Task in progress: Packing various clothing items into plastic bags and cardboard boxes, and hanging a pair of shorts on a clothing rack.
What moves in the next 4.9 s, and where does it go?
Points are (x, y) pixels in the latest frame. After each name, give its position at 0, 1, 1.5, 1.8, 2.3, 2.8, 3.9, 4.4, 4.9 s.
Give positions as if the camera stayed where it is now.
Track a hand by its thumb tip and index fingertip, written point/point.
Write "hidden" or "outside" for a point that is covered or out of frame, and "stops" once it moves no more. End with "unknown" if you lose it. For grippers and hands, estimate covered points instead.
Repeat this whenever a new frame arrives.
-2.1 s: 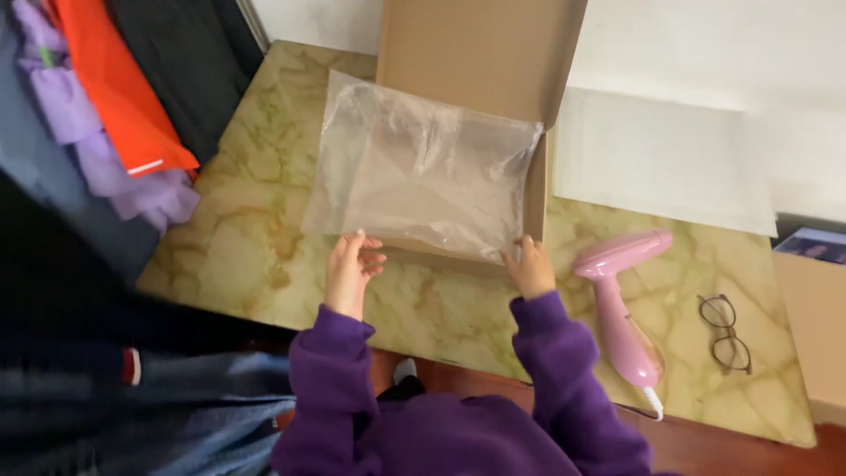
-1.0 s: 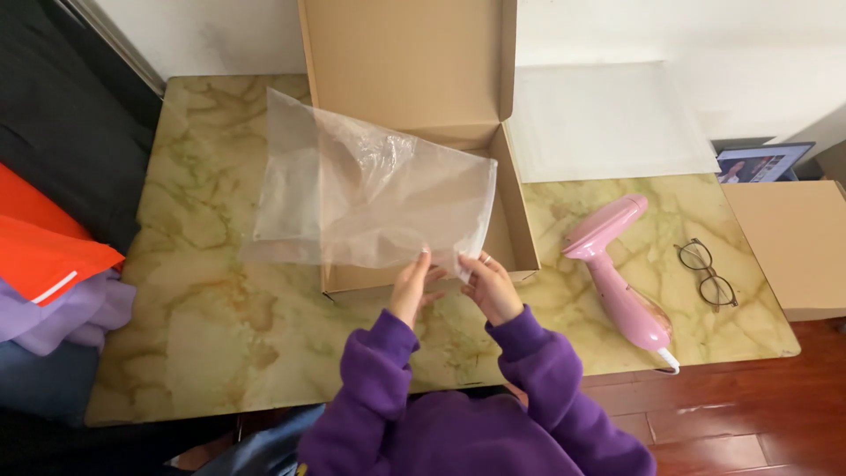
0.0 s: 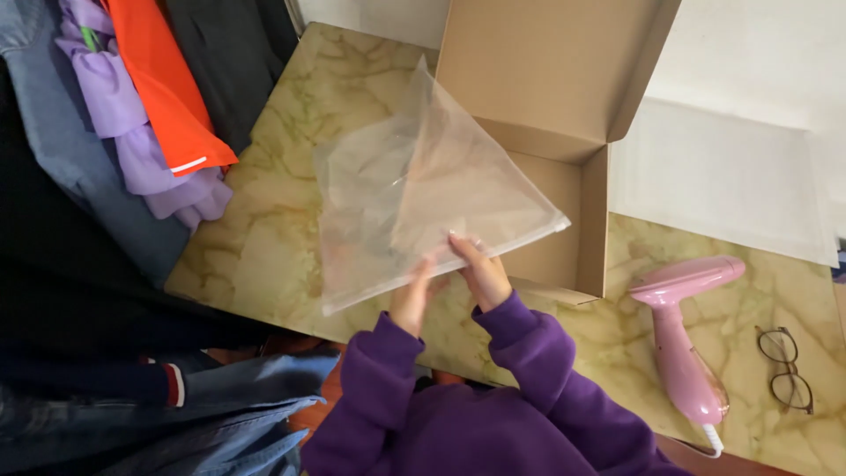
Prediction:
clear plastic zip bag: (416, 198) (379, 226) (377, 224) (395, 204) (404, 194) (425, 203) (597, 259) (723, 230) (759, 208)
left hand: (437, 252)/(436, 248) (467, 265)/(471, 293) (479, 269)/(477, 300) (406, 247)/(403, 278) (373, 245)/(375, 269) (435, 245)/(447, 253) (464, 246)/(446, 231) (572, 207)/(583, 186) (648, 208)/(653, 191)
right hand: (449, 240)/(456, 233) (487, 255)/(493, 288) (480, 267)/(477, 287) (536, 231)/(539, 252) (594, 228)/(553, 243) (485, 264)/(484, 264) (739, 325)/(743, 309) outside outside

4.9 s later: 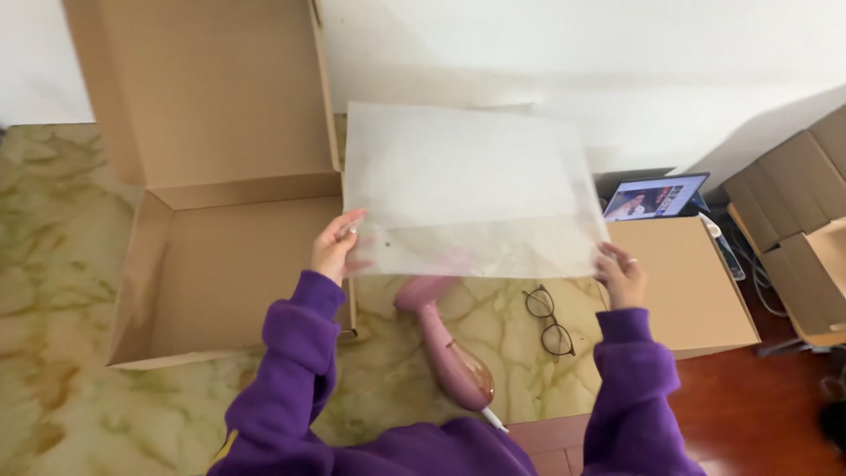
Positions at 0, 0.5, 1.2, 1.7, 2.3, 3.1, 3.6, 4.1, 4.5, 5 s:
clear plastic zip bag: (472, 192) (470, 168) stops
left hand: (357, 230)/(360, 212) (372, 199)/(374, 185) (384, 185)/(384, 169) (386, 195)/(374, 180) (374, 205)/(379, 199) (389, 186)/(376, 170) (426, 229)/(422, 198) (419, 230)/(414, 223) (342, 209)/(346, 198) (139, 165)/(136, 159)
right hand: (599, 258)/(605, 246) (577, 207)/(583, 201) (575, 198)/(575, 188) (563, 203)/(579, 187) (565, 208)/(576, 206) (518, 221)/(519, 201) (505, 227)/(517, 202) (527, 242)/(534, 214) (531, 189)/(529, 179) (384, 174)/(382, 177)

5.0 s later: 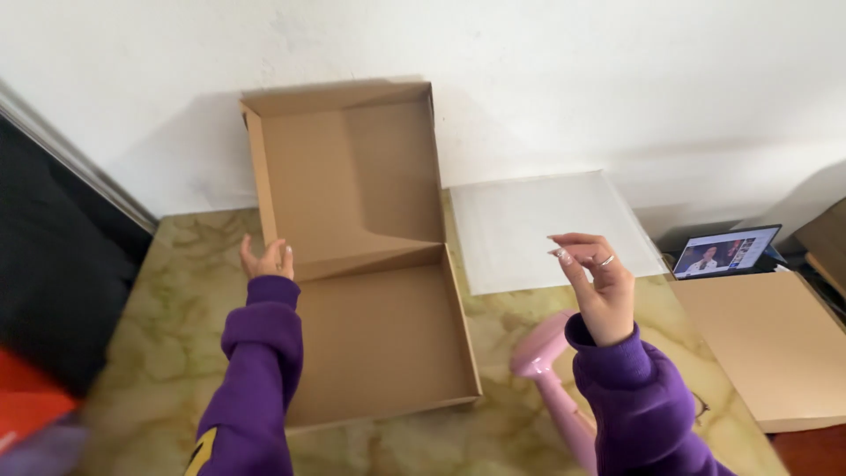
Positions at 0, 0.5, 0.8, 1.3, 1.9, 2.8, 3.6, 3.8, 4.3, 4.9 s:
brown cardboard box: (370, 331) (379, 327) (378, 324) (377, 322) (363, 330) (380, 334) (382, 323) (386, 315) (381, 315) (449, 285)
left hand: (285, 246)/(281, 241) (291, 254)/(289, 250) (281, 233)/(276, 229) (289, 272)/(287, 264) (265, 339)/(245, 301) (266, 455)/(274, 411) (315, 424)/(290, 376) (320, 417)/(299, 373) (275, 370)/(248, 355) (311, 337)/(312, 328)
right hand: (559, 254)/(556, 256) (496, 290)/(497, 292) (491, 310)/(493, 310) (467, 334)/(498, 287) (435, 378)/(453, 291) (492, 421)/(471, 388) (458, 402)/(477, 352) (451, 404)/(474, 356) (475, 357)/(485, 356) (543, 418)/(548, 389)

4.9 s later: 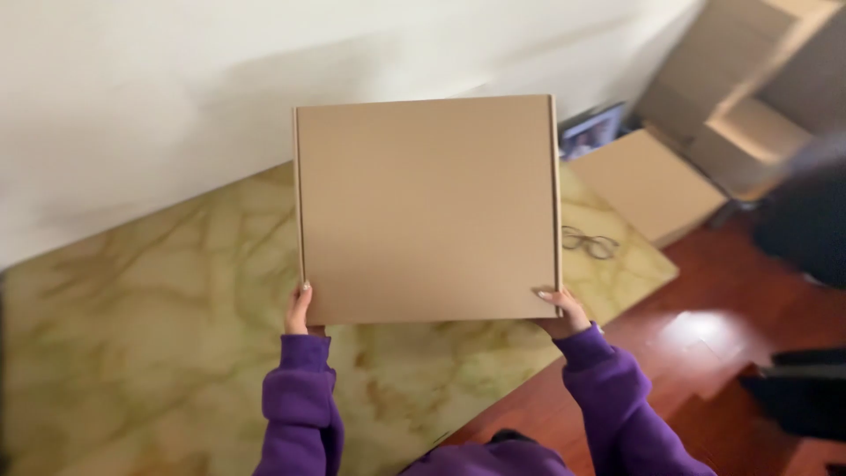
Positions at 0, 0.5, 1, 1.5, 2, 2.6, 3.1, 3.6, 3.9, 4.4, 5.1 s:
brown cardboard box: (427, 209) (543, 228) outside outside outside (798, 121) (754, 94) (716, 78) (678, 72) (624, 87) (586, 136)
left hand: (311, 282)/(305, 278) (415, 277)/(393, 269) (665, 271)/(642, 260) (731, 229)/(693, 221) (726, 169)/(681, 180) (728, 141)/(690, 154) (720, 127)/(676, 151) (673, 110)/(638, 131) (610, 128)/(598, 135) (616, 149)/(599, 141) (610, 154)/(593, 148)
right hand: (541, 297)/(538, 274) (653, 353)/(646, 316) outside outside outside outside (844, 145)/(818, 136) (794, 87)/(767, 103) (752, 85)/(739, 91) (678, 93)/(682, 67) (623, 122)/(622, 122)

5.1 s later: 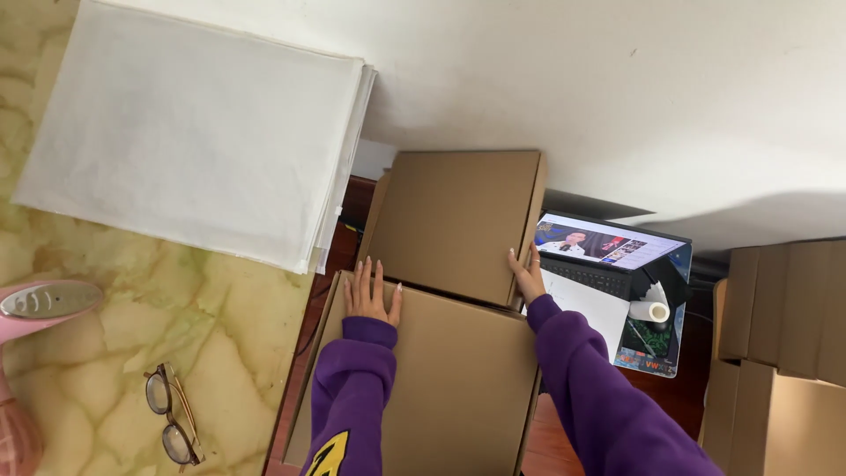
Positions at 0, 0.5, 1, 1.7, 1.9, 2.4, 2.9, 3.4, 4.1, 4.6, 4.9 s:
brown cardboard box: (453, 225) (447, 223) (448, 226) (451, 220) (437, 219) (435, 218) (443, 222) (453, 223) (447, 219) stops
right hand: (507, 247)/(531, 240) (501, 253)/(516, 243) (511, 258)/(524, 252) (492, 249)/(510, 243) (481, 246)/(498, 240) (509, 261)/(500, 243) (512, 251)/(518, 234) (520, 249)/(528, 252) (507, 235)/(504, 245) (517, 237)/(502, 237) (515, 240)/(505, 239)

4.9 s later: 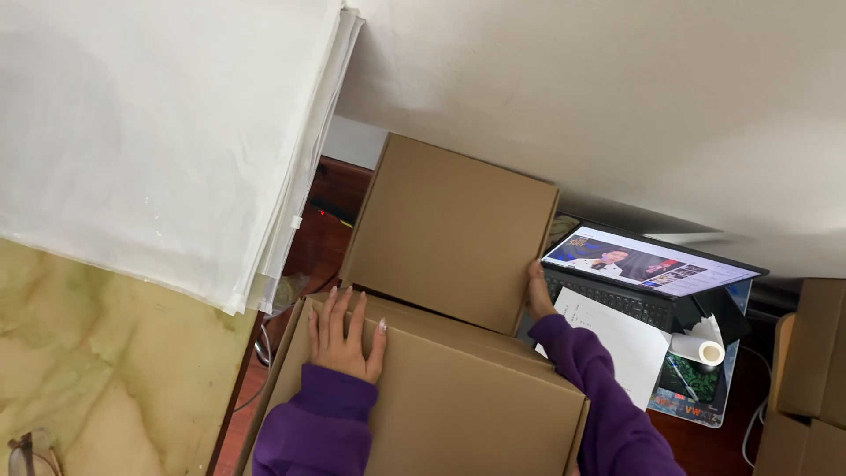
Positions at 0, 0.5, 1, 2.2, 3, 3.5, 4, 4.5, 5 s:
brown cardboard box: (449, 234) (453, 234) (456, 236) (470, 258) stops
brown cardboard box: (430, 410) (430, 410) (430, 410) (410, 435) (421, 438) (508, 453) outside outside outside
left hand: (379, 324)/(363, 298) (376, 325)/(361, 299) (375, 326)/(361, 303) (368, 380)/(355, 335) (347, 413)/(329, 366) (282, 423)/(272, 386) outside outside outside
right hand: (539, 260)/(526, 255) (544, 260)/(535, 259) (541, 259)/(556, 250) (527, 459)/(559, 442) outside outside unknown

